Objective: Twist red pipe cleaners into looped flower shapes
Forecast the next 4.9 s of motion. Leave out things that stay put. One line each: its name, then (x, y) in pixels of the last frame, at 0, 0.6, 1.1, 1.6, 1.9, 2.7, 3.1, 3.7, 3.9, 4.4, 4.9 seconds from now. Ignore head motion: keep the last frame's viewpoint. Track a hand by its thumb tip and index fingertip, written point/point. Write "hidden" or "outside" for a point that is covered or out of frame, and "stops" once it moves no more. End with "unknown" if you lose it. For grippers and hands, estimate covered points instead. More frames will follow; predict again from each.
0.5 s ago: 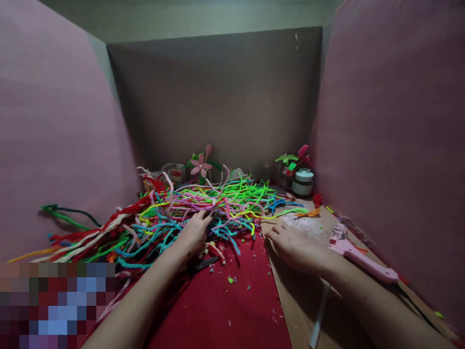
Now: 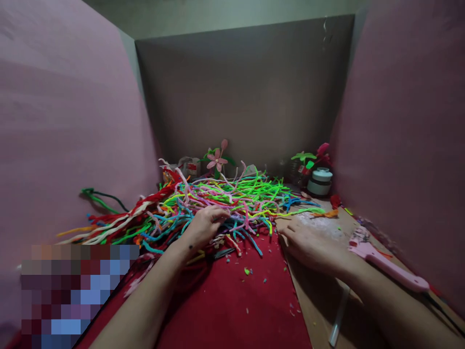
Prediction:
single red pipe cleaner: hidden hidden (224, 213) (224, 213) (225, 211) (229, 202) (219, 207) (235, 183) (262, 163) (246, 174) (234, 192)
left hand: (224, 220)/(231, 220) (215, 214)/(219, 210) (214, 217)/(219, 214) (216, 217)/(223, 212) (216, 219)/(222, 214) (199, 216)/(204, 219) (205, 216)/(208, 212) (207, 218)/(208, 205) (207, 218)/(208, 208) (208, 218)/(212, 218) (206, 218)/(207, 208)
right hand: (287, 239)/(285, 243) (267, 230)/(254, 228) (256, 225)/(235, 216) (254, 232)/(239, 232) (242, 211)/(235, 212) (244, 212)/(236, 216) (228, 215)/(224, 217) (238, 189)/(238, 189) (259, 169)/(261, 167) (238, 184)/(241, 186) (223, 216)/(221, 221)

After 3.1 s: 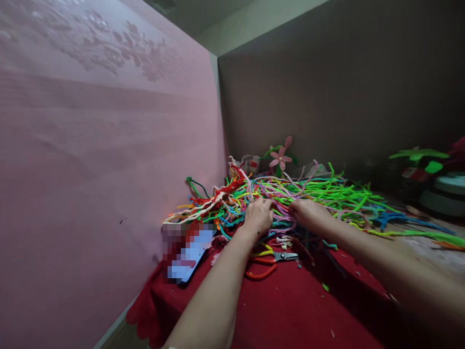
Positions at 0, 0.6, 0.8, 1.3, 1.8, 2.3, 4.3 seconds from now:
bundle of red and cream pipe cleaners: (221, 195) (221, 195) (221, 195) (221, 195) (221, 195) (221, 195) (364, 195)
single red pipe cleaner: (286, 204) (314, 180) (363, 157) (330, 170) (310, 190) (310, 190) hidden
left hand: (272, 210)/(273, 206) (272, 212)/(272, 199) (272, 212)/(272, 202) (275, 212)/(277, 213) (272, 212)/(272, 202) (247, 188)/(249, 185) (360, 215)/(356, 214)
right hand: (296, 213)/(290, 214) (315, 187)/(314, 187) (354, 164)/(356, 163) (318, 181)/(321, 184) (291, 213)/(288, 218) (300, 212)/(291, 211) unknown

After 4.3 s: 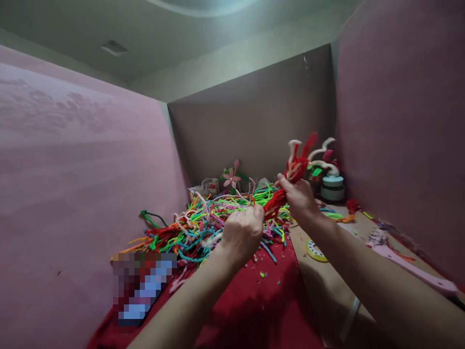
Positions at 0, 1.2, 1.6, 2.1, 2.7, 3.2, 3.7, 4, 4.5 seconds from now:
bundle of red and cream pipe cleaners: (276, 201) (253, 194) (268, 199) (256, 216) (255, 222) (255, 224) (268, 212) (263, 214) (262, 209)
left hand: (260, 216)/(263, 216) (236, 207)/(237, 198) (257, 220)/(253, 212) (270, 204)/(265, 198) (223, 194)/(222, 194) (263, 210)/(264, 212) (250, 210)/(248, 209) (251, 202)/(248, 207) (258, 209)/(256, 213)

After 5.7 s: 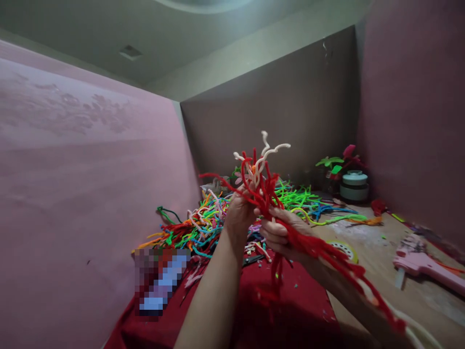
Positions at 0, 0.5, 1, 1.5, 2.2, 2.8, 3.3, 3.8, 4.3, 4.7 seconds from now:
bundle of red and cream pipe cleaners: (289, 231) (280, 229) (280, 230) (283, 230) (281, 232) (281, 231) (284, 235) stops
right hand: (270, 211)/(261, 217) (268, 202)/(269, 219) (265, 207)/(266, 215) (270, 202)/(272, 215) (267, 209)/(266, 206) (270, 204)/(269, 208) (270, 207)/(269, 209) (271, 211)/(274, 209) (274, 211)/(276, 205) (272, 211)/(277, 205)

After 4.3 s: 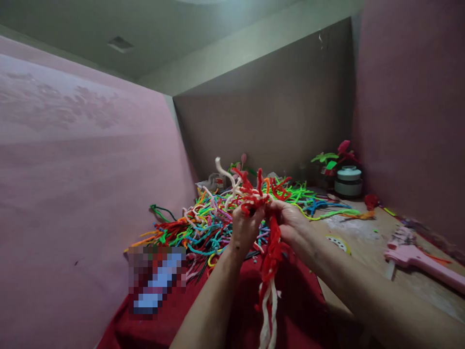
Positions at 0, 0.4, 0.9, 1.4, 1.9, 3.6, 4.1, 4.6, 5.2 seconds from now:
bundle of red and cream pipe cleaners: (274, 235) (277, 233) (274, 235) (267, 238) (263, 235) (280, 237) (271, 232) stops
left hand: (266, 206)/(268, 204) (265, 204)/(265, 206) (263, 202)/(263, 204) (258, 204)/(258, 210) (254, 201)/(255, 206) (248, 202)/(239, 211) unknown
right hand: (268, 208)/(269, 202) (266, 208)/(271, 202) (267, 203)/(271, 200) (263, 203)/(269, 206) (263, 201)/(262, 201) (257, 213)/(262, 220) (265, 207)/(266, 208) (258, 214)/(258, 204) (260, 211)/(264, 201)

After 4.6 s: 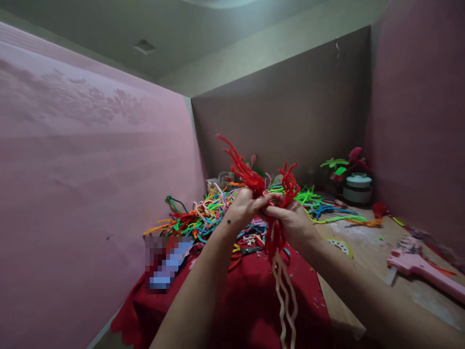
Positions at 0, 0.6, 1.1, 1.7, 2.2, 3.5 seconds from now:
left hand: (274, 199)/(268, 204) (272, 196)/(268, 204) (263, 194)/(268, 199) (267, 198)/(271, 198) (274, 200)/(275, 197) (267, 191)/(267, 191)
right hand: (266, 208)/(266, 199) (268, 206)/(272, 197) (274, 198)/(268, 198) (272, 199)/(273, 199) (275, 199)/(276, 194) (274, 196)/(278, 193)

